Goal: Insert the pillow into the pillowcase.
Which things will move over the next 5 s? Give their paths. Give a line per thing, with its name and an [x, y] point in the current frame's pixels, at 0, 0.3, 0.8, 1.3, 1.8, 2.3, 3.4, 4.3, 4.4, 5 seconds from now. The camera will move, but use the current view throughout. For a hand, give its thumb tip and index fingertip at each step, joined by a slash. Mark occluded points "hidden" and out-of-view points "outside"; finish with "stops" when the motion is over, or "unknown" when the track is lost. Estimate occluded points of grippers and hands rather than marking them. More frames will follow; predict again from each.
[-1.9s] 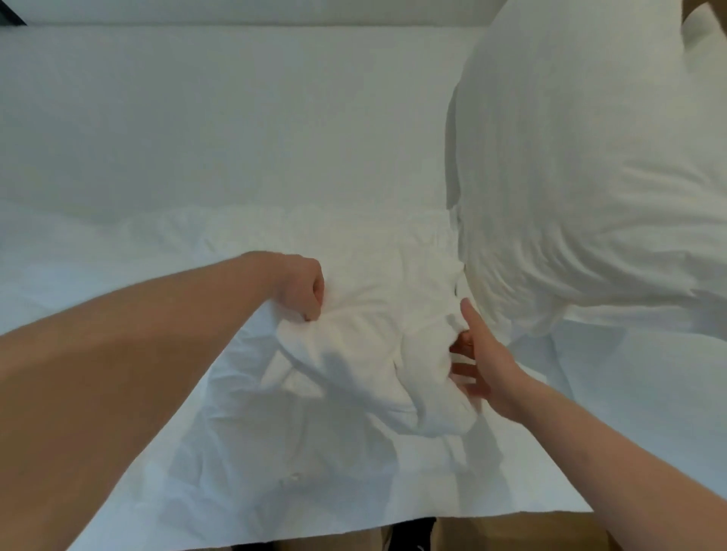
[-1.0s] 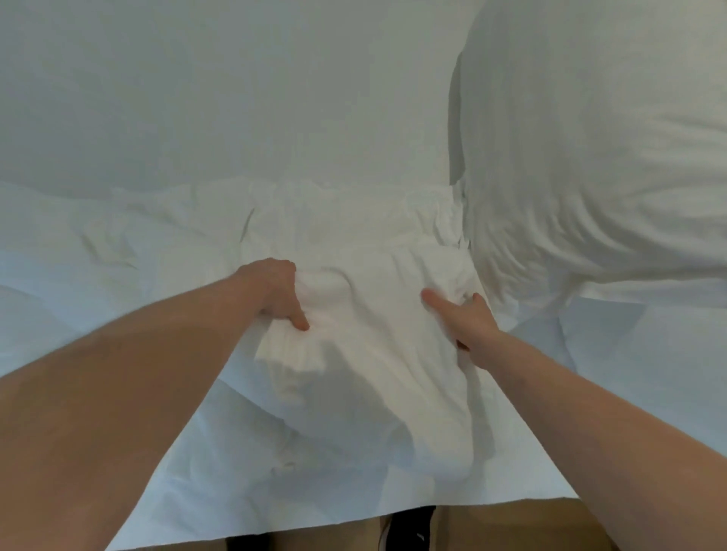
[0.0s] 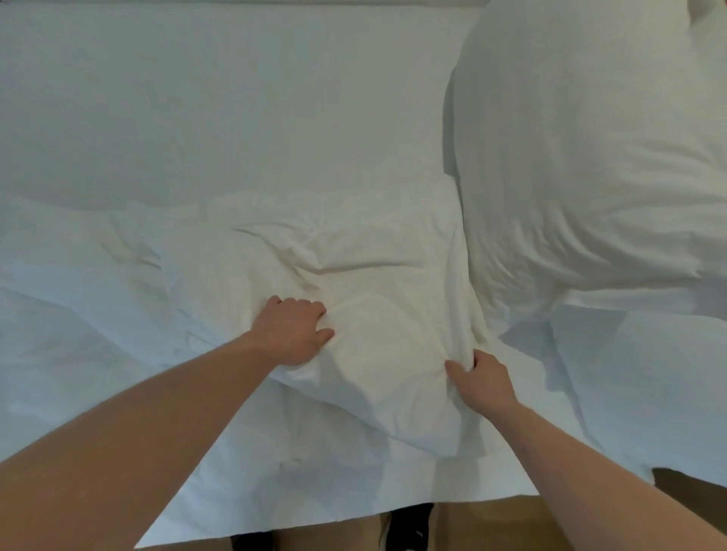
white duvet: [261, 301] [236, 324] [147, 348] [93, 395] [85, 444] [85, 444] [213, 354] [216, 287] [232, 286] [236, 305]
left hand: [333, 326]/[322, 312] [324, 348]/[320, 321] [149, 490]/[150, 544] [138, 487]/[142, 515] outside [125, 255]/[123, 245] [186, 241]/[170, 229] [262, 412]/[245, 348] [295, 402]/[275, 344] [248, 484]/[256, 456]
right hand: [449, 362]/[459, 361] [484, 356]/[491, 355] [338, 468]/[352, 510] [364, 451]/[368, 445] outside [339, 275]/[336, 241] [385, 258]/[400, 244] [465, 342]/[509, 339] [462, 339]/[483, 343] [521, 321]/[524, 339]

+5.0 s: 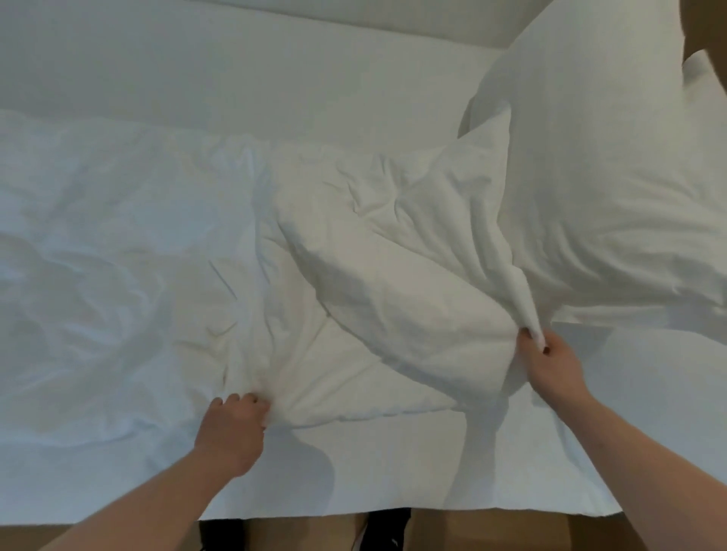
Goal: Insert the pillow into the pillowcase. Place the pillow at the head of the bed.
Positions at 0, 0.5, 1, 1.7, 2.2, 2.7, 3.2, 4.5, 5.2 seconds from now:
white duvet: [250, 284] [292, 267] [326, 250] [310, 226] [309, 226] [339, 233] [365, 196] [140, 281] [146, 301]
plump white pillow: [602, 170] [602, 170] [602, 170] [602, 170] [602, 170] [634, 130] [581, 142] [431, 104] [431, 104]
left hand: [238, 462]/[249, 435] [409, 356]/[424, 306] [448, 260]/[438, 264] [462, 228]/[437, 223] [454, 223]/[431, 227] [453, 209]/[449, 217] [502, 138]/[498, 148] [88, 459]/[76, 426] [30, 478]/[46, 487]
right hand: [519, 328]/[519, 346] [479, 384]/[492, 370] [520, 470]/[529, 478] [472, 287]/[471, 272] [599, 179]/[661, 128] outside [637, 155]/[645, 140] [252, 431]/[297, 400] [310, 474]/[309, 488]

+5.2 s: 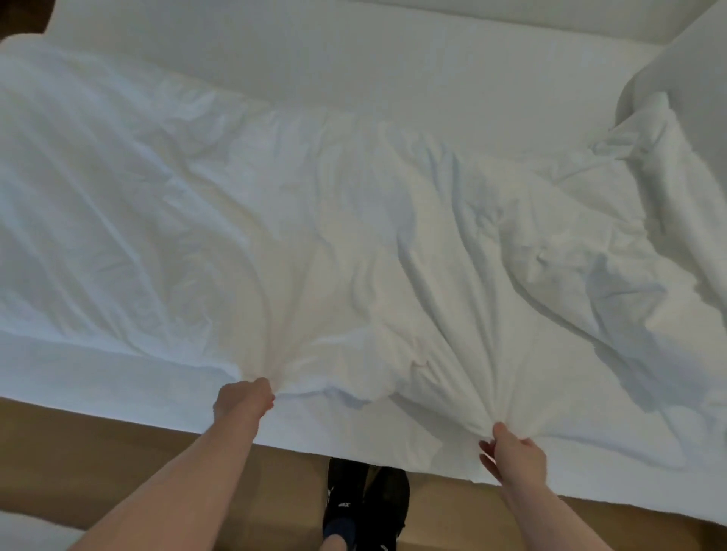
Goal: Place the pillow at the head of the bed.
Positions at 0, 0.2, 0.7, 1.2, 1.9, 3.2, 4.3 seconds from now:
white duvet: [341, 261] [313, 268] [313, 268] [193, 230] [83, 220] outside outside
left hand: [261, 395]/[272, 404] [231, 440]/[232, 453] [19, 367]/[1, 396] [23, 298]/[27, 324] outside outside outside
right hand: [497, 431]/[495, 444] [501, 482]/[497, 497] [213, 390]/[239, 378] [110, 350]/[169, 323] [13, 351]/[72, 321] outside outside

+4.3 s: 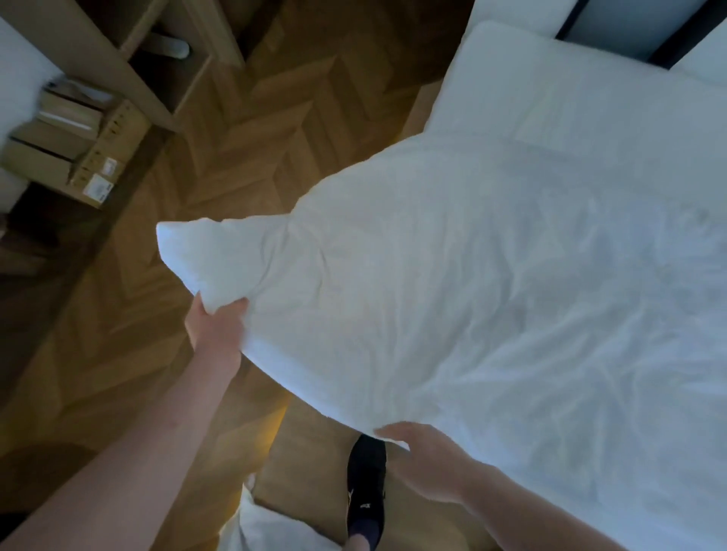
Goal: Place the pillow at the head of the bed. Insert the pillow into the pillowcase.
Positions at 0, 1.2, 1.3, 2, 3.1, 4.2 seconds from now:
white duvet: [511, 307] outside outside outside [641, 359] [676, 373]
left hand: [246, 300]/[234, 283] outside [592, 380]/[567, 415] outside [658, 289]/[617, 270] [697, 417]/[686, 371]
right hand: [392, 452]/[375, 423] outside outside outside/[718, 482] [657, 383]/[673, 368] [681, 482]/[666, 480]

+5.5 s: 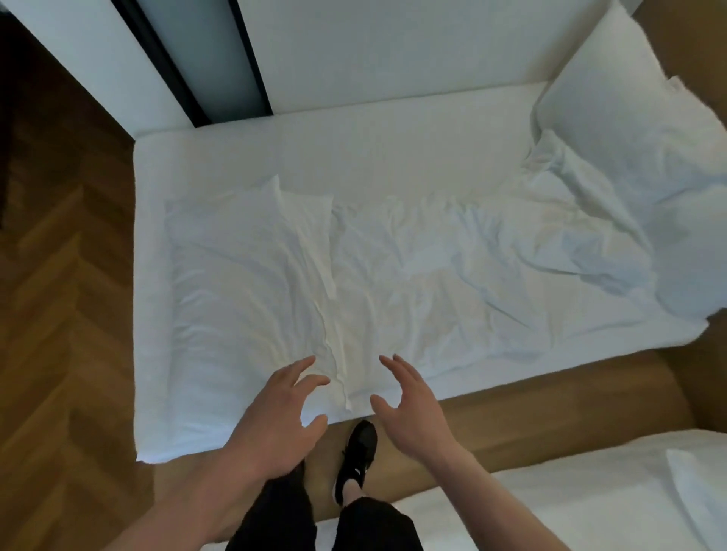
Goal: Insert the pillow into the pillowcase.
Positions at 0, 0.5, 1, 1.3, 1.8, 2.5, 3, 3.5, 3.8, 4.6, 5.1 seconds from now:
white duvet: [392, 290] [392, 290] [392, 290] [392, 290] [392, 290] [392, 290] [392, 290] [492, 275] [501, 276] [437, 263] [411, 298]
left hand: [328, 409]/[331, 372] [283, 404]/[284, 344] [427, 373]/[428, 312] [547, 376]/[525, 312] [648, 355]/[616, 297] [721, 310]/[684, 275] [638, 318]/[621, 294] [592, 320]/[587, 294] [611, 302]/[606, 296] unknown
right hand: [373, 392]/[381, 352] [435, 423]/[459, 361] [576, 432]/[612, 373] [680, 406]/[694, 347] outside outside [653, 257]/[654, 246] [602, 250]/[604, 247] [617, 249]/[614, 249] [522, 272]/[503, 257] [525, 287]/[520, 275]

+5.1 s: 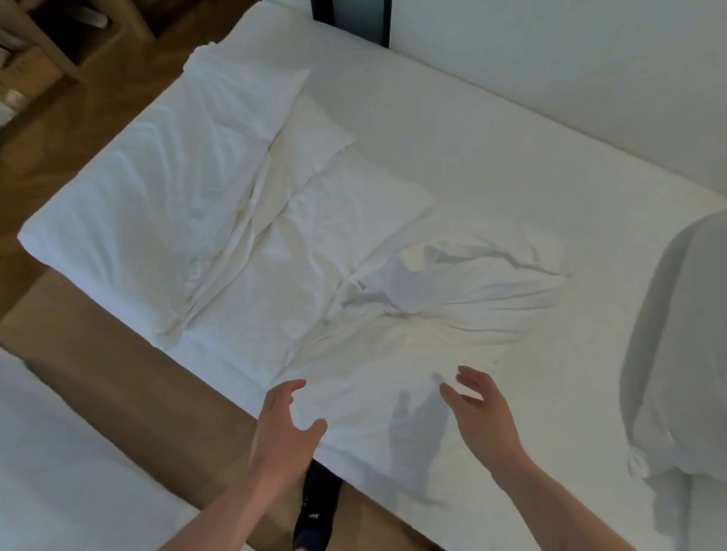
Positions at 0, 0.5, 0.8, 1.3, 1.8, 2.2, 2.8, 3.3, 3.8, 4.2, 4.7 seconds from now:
white duvet: [290, 273] [298, 254] [306, 232] [310, 240] [310, 235] [304, 238] [301, 243] [313, 245] [307, 230] [277, 233] [279, 204]
left hand: [322, 416]/[306, 379] [342, 351]/[320, 329] [330, 293]/[324, 296] [352, 331]/[324, 319] [330, 319]/[325, 316] [291, 302]/[285, 306] [351, 269]/[331, 246] [390, 255]/[380, 250] [331, 219]/[321, 219] [332, 230]/[329, 235] [354, 184]/[362, 173]
right hand: [441, 387]/[455, 369] [442, 259]/[462, 236] [545, 171]/[537, 186] [477, 305]/[520, 331] [500, 317]/[512, 334] [472, 306]/[478, 343] [465, 271]/[515, 250] [456, 243]/[491, 242] [431, 210]/[435, 227] [432, 208]/[468, 214] [442, 197]/[430, 193]

